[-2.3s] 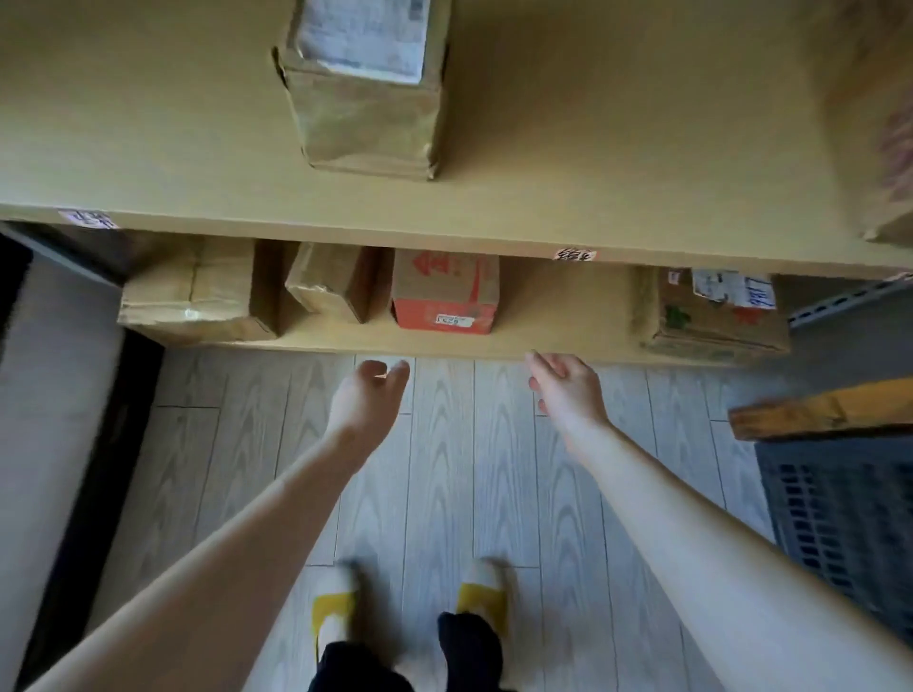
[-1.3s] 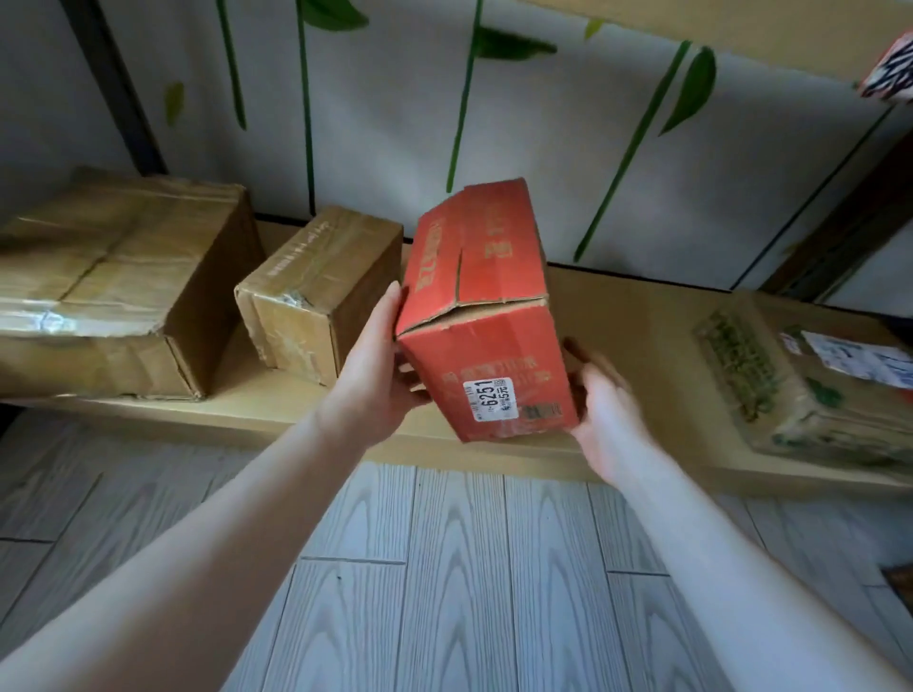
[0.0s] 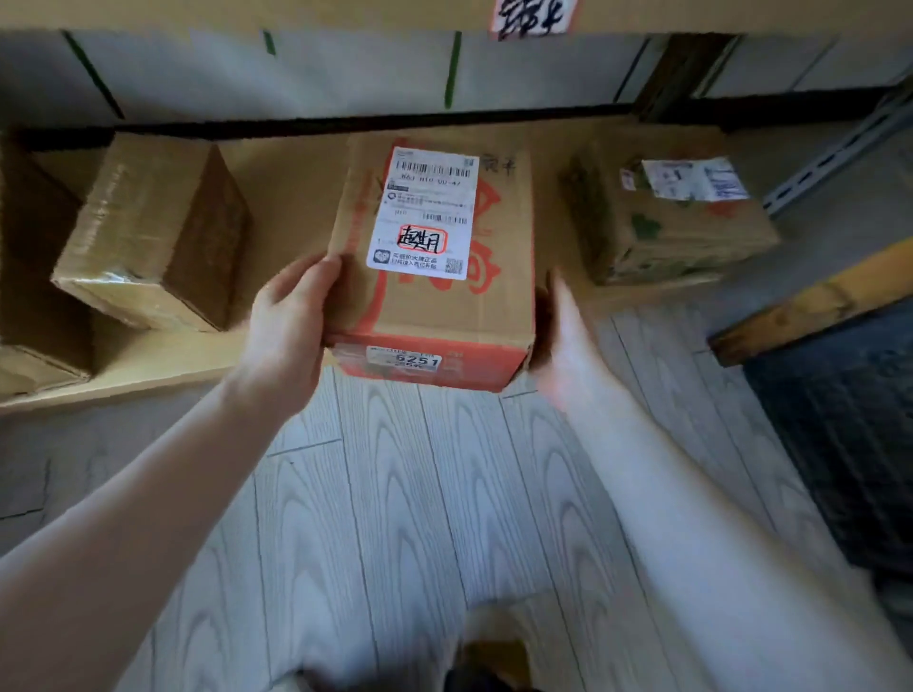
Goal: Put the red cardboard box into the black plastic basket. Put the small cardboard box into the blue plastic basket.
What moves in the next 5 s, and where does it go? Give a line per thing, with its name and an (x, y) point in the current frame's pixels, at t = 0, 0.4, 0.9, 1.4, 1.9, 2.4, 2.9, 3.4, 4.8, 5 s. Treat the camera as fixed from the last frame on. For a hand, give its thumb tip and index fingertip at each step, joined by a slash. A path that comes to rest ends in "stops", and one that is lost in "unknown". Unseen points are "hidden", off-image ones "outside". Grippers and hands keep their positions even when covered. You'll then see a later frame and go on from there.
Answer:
red and brown cardboard box: (432, 264) outside outside outside outside outside stops
small cardboard box with white lettering: (154, 231) (154, 231) (154, 231) (154, 231) (154, 231) (154, 231) (154, 231) (154, 231) (173, 237) (192, 238)
left hand: (337, 257)/(353, 257) (832, 385)/(873, 406) outside outside outside outside unknown
right hand: (540, 269)/(501, 281) outside unknown

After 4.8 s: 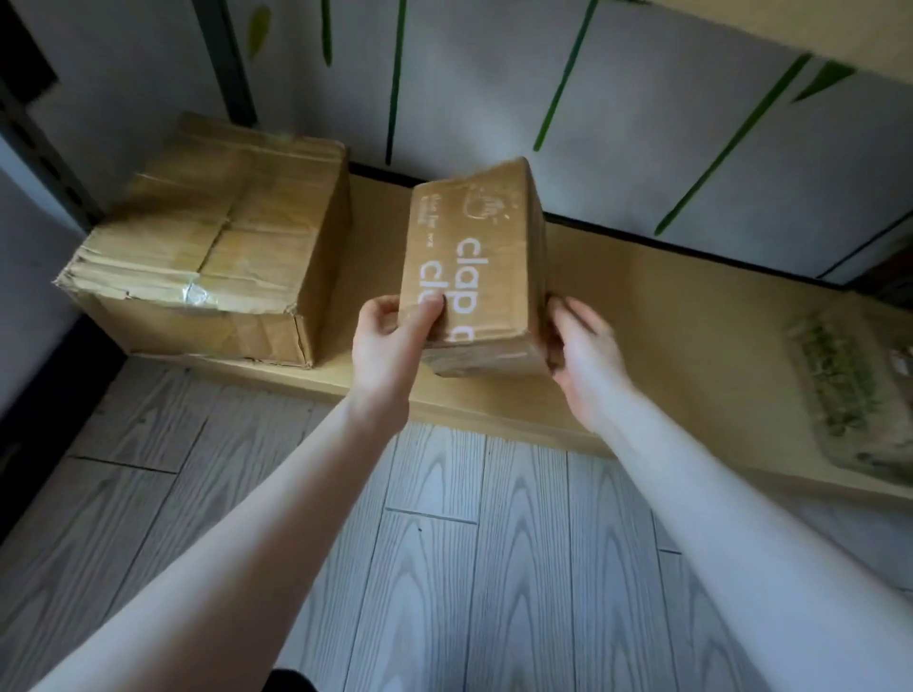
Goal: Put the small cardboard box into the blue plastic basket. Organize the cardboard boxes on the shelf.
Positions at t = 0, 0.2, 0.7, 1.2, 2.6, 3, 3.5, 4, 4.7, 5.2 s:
small cardboard box with white lettering: (475, 268) (510, 276) (472, 290) (533, 275) hidden hidden hidden hidden hidden hidden
left hand: (438, 292)/(422, 297) (459, 305)/(465, 288) (460, 345)/(433, 326) (519, 317)/(502, 303) unknown
right hand: (551, 294)/(548, 290) (549, 303)/(520, 314) (531, 342)/(536, 313) (583, 284)/(526, 290) unknown

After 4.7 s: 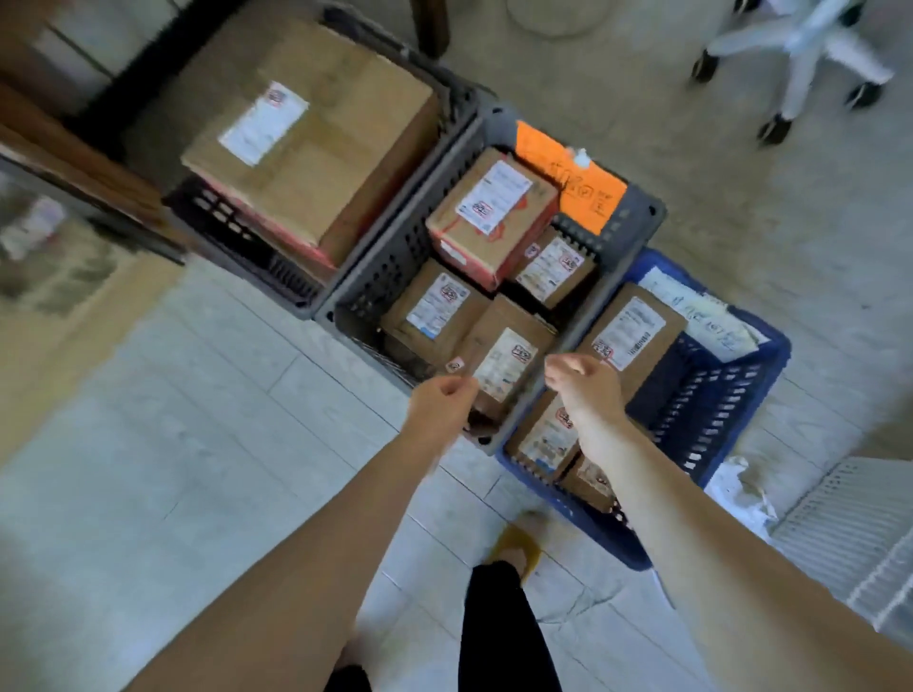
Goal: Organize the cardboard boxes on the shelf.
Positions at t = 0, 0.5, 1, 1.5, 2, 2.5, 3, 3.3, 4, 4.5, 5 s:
left hand: (475, 376)/(480, 389) outside outside outside outside outside outside outside outside outside outside
right hand: (545, 358)/(543, 356) outside/(26, 533) outside outside outside outside outside outside outside outside outside

